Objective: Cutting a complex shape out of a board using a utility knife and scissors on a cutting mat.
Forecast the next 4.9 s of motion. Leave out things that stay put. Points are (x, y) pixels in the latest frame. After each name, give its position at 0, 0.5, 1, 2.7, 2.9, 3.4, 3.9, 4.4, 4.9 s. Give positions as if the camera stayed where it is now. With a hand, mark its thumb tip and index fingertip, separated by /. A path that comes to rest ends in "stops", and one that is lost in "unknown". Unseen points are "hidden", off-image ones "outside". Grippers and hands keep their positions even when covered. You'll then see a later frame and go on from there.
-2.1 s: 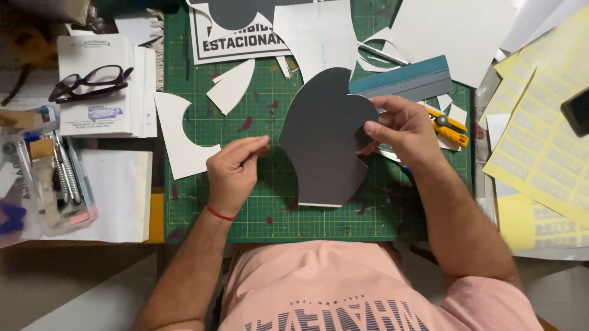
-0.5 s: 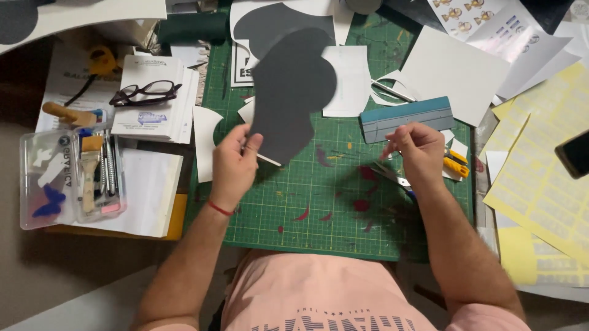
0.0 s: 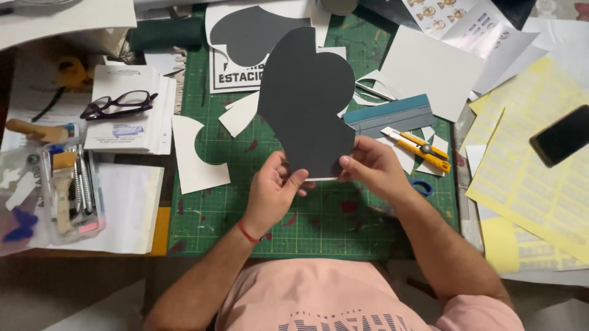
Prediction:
dark grey cut-out shape: (307, 103) (416, 35) (421, 7) (412, 41) (412, 41) (412, 41) hidden hidden hidden
white board with dark grey shape: (60, 18) (60, 18) (60, 18) hidden (208, 100) (297, 216) (298, 206) (298, 202) (283, 192)
yellow utility knife: (421, 152) (421, 152) (421, 152) (421, 152) (421, 152) (421, 152) (414, 147) (386, 195) (354, 198)
blue tape strip: hidden hidden hidden hidden (149, 84) (303, 200) (307, 188) (259, 149) (234, 160)
blue-handled scissors: (416, 187) (416, 187) (416, 187) (394, 193) (395, 191) (412, 171) stops
left hand: (305, 170)/(302, 161) (301, 176)/(301, 163) (304, 182)/(311, 174) unknown
right hand: (344, 159)/(337, 150) (441, 66)/(434, 66) (441, 30)/(452, 24) (398, 197)/(401, 183) (397, 199)/(403, 181) (430, 178)/(433, 163) (427, 160)/(431, 142) (390, 216)/(399, 199) (356, 219)/(360, 184)

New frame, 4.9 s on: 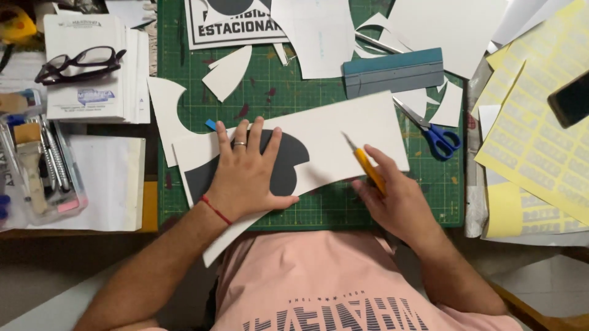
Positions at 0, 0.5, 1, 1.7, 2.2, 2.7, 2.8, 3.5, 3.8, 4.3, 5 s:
white board with dark grey shape: (281, 161) (282, 160) (276, 161) (274, 159) (276, 158) (276, 158) (273, 158) (267, 159) (266, 159) (262, 162) (251, 165)
yellow utility knife: (367, 166) (325, 135) (317, 126) (332, 168) (346, 194) (355, 197) (350, 179) (318, 126) (317, 126) (317, 129) (341, 185)
left hand: (298, 204)/(278, 132) (311, 199)/(291, 127) (313, 197)/(294, 127) stops
right hand: (360, 188)/(365, 149) (329, 157)/(323, 123) (319, 149)/(316, 119) (339, 197)/(334, 164) (351, 228)/(351, 193) (356, 230)/(358, 191) (354, 209)/(357, 172) (324, 151)/(324, 118) (323, 149)/(323, 116) (327, 157)/(323, 120) (353, 222)/(348, 183)

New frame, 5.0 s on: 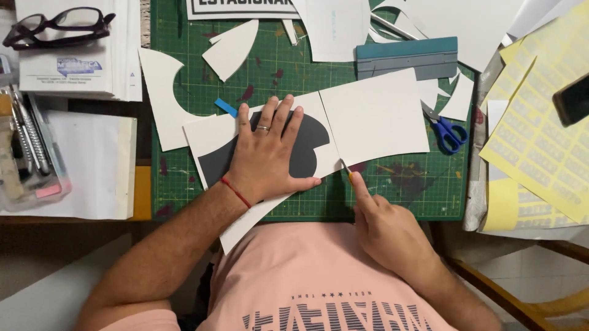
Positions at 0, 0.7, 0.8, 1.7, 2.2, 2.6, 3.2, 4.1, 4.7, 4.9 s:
white board with dark grey shape: (262, 152) (253, 147) (252, 140) (247, 142) stops
yellow utility knife: (351, 176) (403, 173) (407, 169) (425, 190) stops
white board offcut: (375, 116) (375, 116) (375, 116) (395, 110) (359, 74) (384, 86) (414, 130) (420, 169) outside outside
square white board: (460, 22) (460, 22) (460, 22) (467, 7) (562, 1) (529, 113) (446, 127) (423, 183) outside outside
left hand: (320, 183)/(300, 109) (303, 181)/(296, 104) (301, 178)/(299, 98) (338, 116)/(341, 106) (298, 95)/(297, 85) (309, 94)/(310, 87) (366, 133)/(362, 114) (369, 170)/(362, 172) (331, 295)/(343, 293) (265, 269)/(269, 274)
right hand: (358, 214)/(355, 174) (406, 206)/(408, 169) (410, 199)/(409, 167) (471, 38)/(494, 48) outside (506, 110)/(514, 106) (422, 135)/(450, 121) (449, 164)/(436, 133) outside outside

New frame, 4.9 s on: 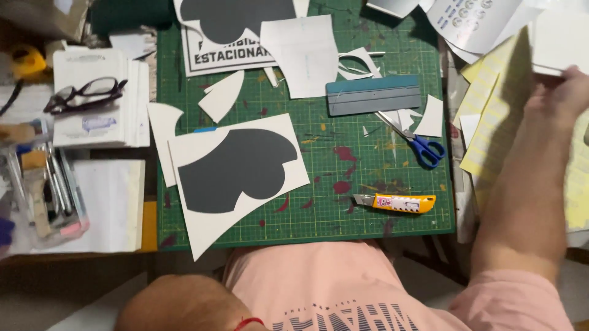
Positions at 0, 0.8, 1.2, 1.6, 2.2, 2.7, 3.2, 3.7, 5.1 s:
white board with dark grey shape: (237, 171) (237, 171) (242, 171) (247, 135) (277, 140) (284, 140) (283, 153) (306, 162) (286, 173)
yellow utility knife: (397, 202) (389, 198) (392, 177) (417, 157) (399, 165) (380, 172) (388, 169) (406, 178) (382, 176)
white board offcut: (561, 41) (521, 51) stops
square white board: (557, 51) (518, 77) stops
left hand: (266, 294)/(271, 299) (316, 247)/(301, 226) (263, 198)/(249, 118) (219, 105)/(196, 96) (231, 130)/(226, 121) (252, 135)/(231, 131) (241, 144)/(236, 135) (243, 156)/(239, 144) (316, 160)/(310, 132)
right hand: (562, 61)/(572, 43) (394, 215)/(391, 186) (399, 195)/(400, 179) (407, 165)/(415, 147) (389, 173)/(397, 158) (374, 178)/(380, 167) (375, 174)/(388, 168) (379, 192)/(388, 179) (373, 192)/(378, 164)

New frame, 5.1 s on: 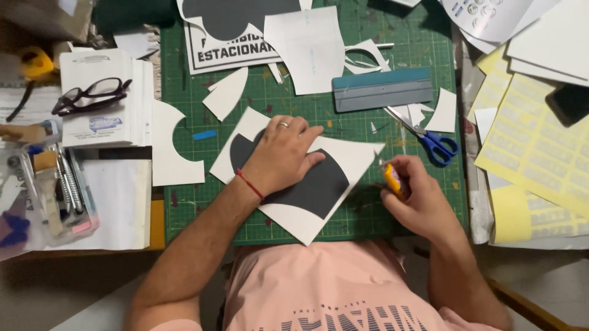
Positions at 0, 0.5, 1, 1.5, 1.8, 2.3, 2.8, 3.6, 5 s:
white board with dark grey shape: (293, 173) (294, 170) (296, 154) (292, 150) stops
yellow utility knife: (392, 178) (367, 170) (351, 158) (346, 151) stops
left hand: (324, 158)/(318, 130) (332, 194)/(322, 135) (333, 187)/(327, 125) (330, 183)/(329, 120) (330, 181)/(328, 121) stops
right hand: (383, 192)/(389, 163) (368, 179)/(360, 158) (358, 175)/(350, 152) (356, 169)/(345, 145) (354, 170)/(345, 146) (356, 171)/(345, 146) (355, 171)/(344, 147) (359, 175)/(343, 146) (359, 181)/(344, 149)

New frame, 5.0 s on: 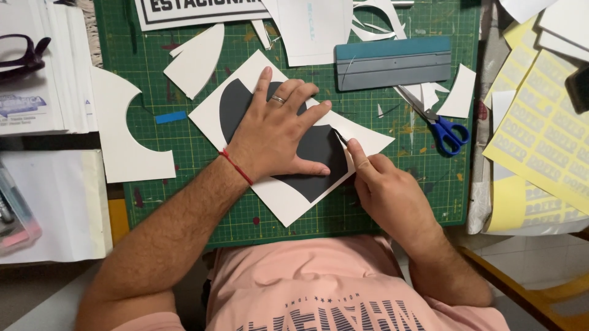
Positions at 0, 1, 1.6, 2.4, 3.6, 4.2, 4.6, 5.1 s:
white board with dark grey shape: (283, 140) (284, 143) (284, 144) (284, 148) (283, 151) stops
yellow utility knife: (346, 144) (349, 151) (351, 154) (353, 159) (357, 164) (358, 167) (361, 170) (363, 172)
right hand: (360, 177)/(347, 141) (361, 183)/(353, 147) (363, 186)/(354, 151) (366, 191)/(357, 156) (370, 198)/(362, 162) (370, 200)/(364, 166) (371, 204)/(366, 170) (374, 206)/(369, 172)

